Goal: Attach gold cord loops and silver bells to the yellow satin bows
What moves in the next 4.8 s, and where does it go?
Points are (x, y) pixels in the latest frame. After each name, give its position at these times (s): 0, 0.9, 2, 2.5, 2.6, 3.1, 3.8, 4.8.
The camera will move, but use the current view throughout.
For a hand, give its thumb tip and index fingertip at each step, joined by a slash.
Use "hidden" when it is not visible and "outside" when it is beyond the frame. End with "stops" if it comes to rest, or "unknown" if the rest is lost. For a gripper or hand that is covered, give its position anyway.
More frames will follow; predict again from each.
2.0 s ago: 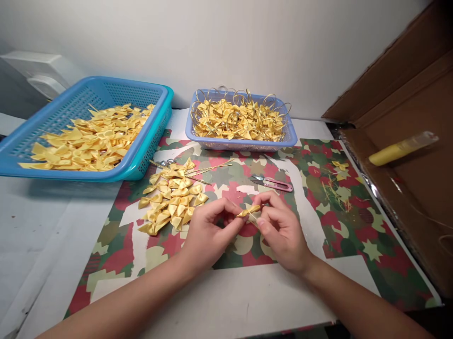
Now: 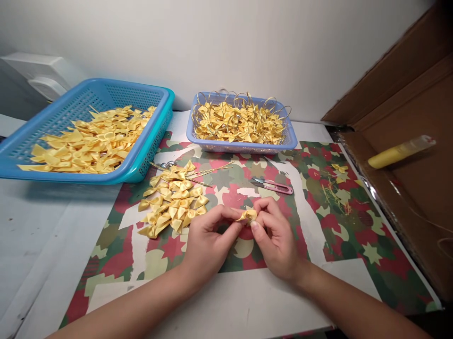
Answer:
left hand: (240, 222)/(244, 223) (244, 223)/(242, 225) (245, 223)/(244, 226) (250, 220)/(245, 217) (250, 220)/(245, 218) (240, 221)/(242, 225) (237, 225)/(239, 231) (239, 228)/(240, 237)

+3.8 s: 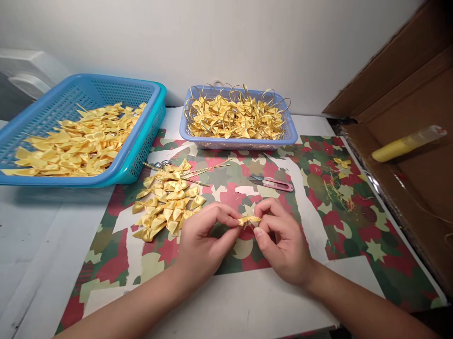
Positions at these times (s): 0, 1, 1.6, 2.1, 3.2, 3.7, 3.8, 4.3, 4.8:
yellow satin bow with silver bell: (249, 220) (249, 222) (249, 223) (250, 225) (255, 236) (254, 237) (248, 227) (243, 218) (243, 217)
sewing needle with yellow thread: hidden hidden hidden hidden hidden hidden hidden (248, 188) (346, 115)
left hand: (235, 226)/(237, 233) (237, 230)/(238, 239) (242, 233)/(242, 244) (238, 233)/(240, 240) (247, 241)/(255, 251) (249, 247)/(257, 252) (242, 236)/(250, 246) (232, 216)/(239, 226) (239, 215)/(241, 213)
right hand: (258, 229)/(268, 247) (259, 229)/(265, 249) (258, 231)/(262, 251) (258, 231)/(262, 244) (254, 222)/(247, 233) (257, 219)/(253, 231) (253, 208)/(245, 219) (249, 178)/(250, 185) (325, 122)/(330, 142)

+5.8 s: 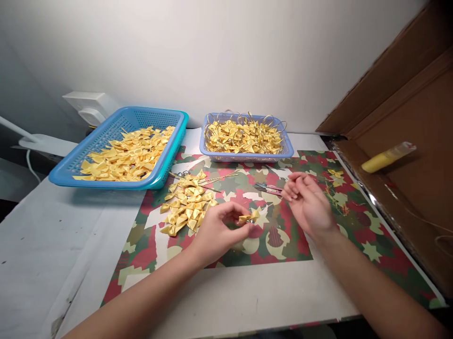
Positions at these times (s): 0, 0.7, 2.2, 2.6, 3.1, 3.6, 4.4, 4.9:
yellow satin bow with silver bell: (249, 218) (256, 248) (250, 249) stops
gold cord loop: hidden hidden hidden hidden (207, 182) (231, 178) (240, 205) (227, 226)
sewing needle with yellow thread: (293, 180) (246, 171) hidden hidden hidden hidden hidden hidden
left hand: (251, 225)/(248, 222) (257, 272)/(261, 246) (232, 213)/(231, 210) (206, 183)/(210, 188) (197, 184)/(196, 177) (217, 186)/(214, 189) (233, 210)/(237, 222) (220, 208)/(237, 194)
right hand: (293, 177)/(291, 180) (249, 169)/(245, 168) (240, 180)/(238, 177) (231, 189)/(228, 183) (222, 178)/(218, 181) (251, 174)/(245, 174) (257, 213)/(256, 218) (237, 232)/(236, 228)

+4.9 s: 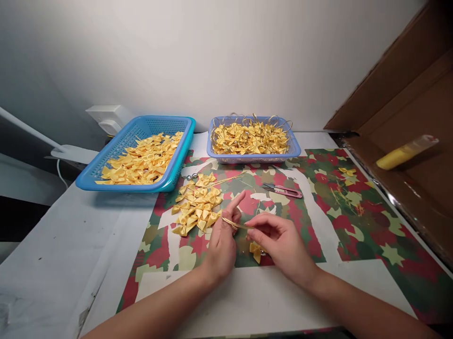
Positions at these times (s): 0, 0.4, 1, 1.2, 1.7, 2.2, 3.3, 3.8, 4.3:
gold cord loop: (236, 225) (239, 228) (248, 230) (247, 221) (247, 230) (249, 234) (260, 238) stops
left hand: (228, 207)/(245, 194) (231, 215)/(244, 193) (249, 218)/(244, 236) (242, 211)/(239, 228) (248, 216)/(252, 231) (252, 222)/(253, 231) (257, 231)/(260, 228) stops
right hand: (246, 231)/(245, 227) (241, 237)/(245, 233) (254, 231)/(253, 229) (258, 224)/(259, 223) (254, 224)/(260, 222) (255, 224)/(260, 224) (260, 224)/(260, 241) (263, 223)/(265, 239) (260, 227)/(260, 243)

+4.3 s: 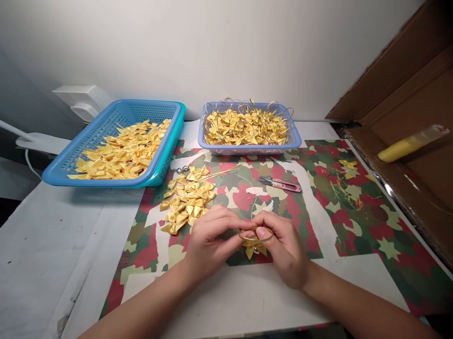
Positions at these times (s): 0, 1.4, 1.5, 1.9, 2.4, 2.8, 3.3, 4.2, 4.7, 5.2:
yellow satin bow with silver bell: (255, 247) (249, 224) (248, 224) (248, 223) (247, 221) (248, 221) (251, 225) (248, 219) (250, 221) (245, 219)
gold cord loop: (256, 235) (256, 236) (254, 239) (255, 236) (253, 237) (248, 233) (248, 229) (244, 216) (244, 222) (243, 221)
sewing needle with yellow thread: hidden (257, 226) hidden hidden hidden hidden hidden (258, 233) (325, 238) (308, 240)
left hand: (252, 231)/(257, 231) (257, 233)/(245, 234) (260, 236)/(247, 233) (259, 236)/(249, 230) (254, 228)/(250, 229) (251, 226)/(247, 232) (248, 236)/(247, 245) (249, 221)/(237, 228) (244, 222)/(242, 228) (239, 224)/(242, 229)
right hand: (256, 227)/(255, 243) (258, 220)/(258, 235) (257, 222)/(256, 237) (256, 223)/(258, 238) (257, 222)/(256, 235) (257, 223)/(263, 243) (256, 222)/(262, 237) (263, 238)/(271, 254) (345, 234)/(332, 259) (327, 235)/(321, 265)

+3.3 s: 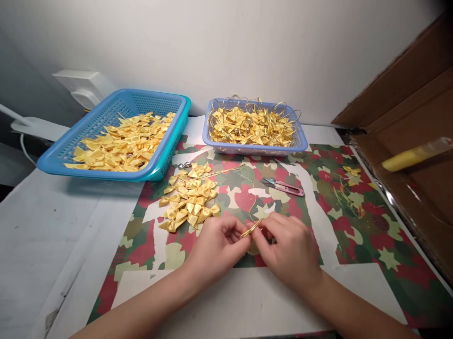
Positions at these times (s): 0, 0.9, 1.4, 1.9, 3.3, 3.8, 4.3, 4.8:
yellow satin bow with silver bell: (253, 227) (250, 221) (252, 224) (247, 221) (245, 220) (244, 222) (246, 229) (256, 258)
gold cord loop: (249, 231) (246, 217) (245, 223) (244, 222) (236, 219) (235, 219) (229, 227) (239, 255)
sewing needle with yellow thread: hidden (261, 237) (339, 248) (323, 250) (259, 215) (255, 214) (271, 205) (243, 193)
left hand: (249, 238)/(248, 247) (251, 223)/(238, 229) (246, 224)/(244, 230) (241, 226)/(243, 231) (246, 219)/(242, 225) (251, 224)/(240, 233) (247, 234)/(243, 234) (259, 256)/(253, 259)
right hand: (258, 224)/(263, 240) (267, 242)/(274, 259) (362, 246)/(345, 271) (346, 247)/(338, 278) (263, 219)/(268, 234) (249, 215)/(257, 226) (269, 203)/(273, 216) (246, 187)/(245, 194)

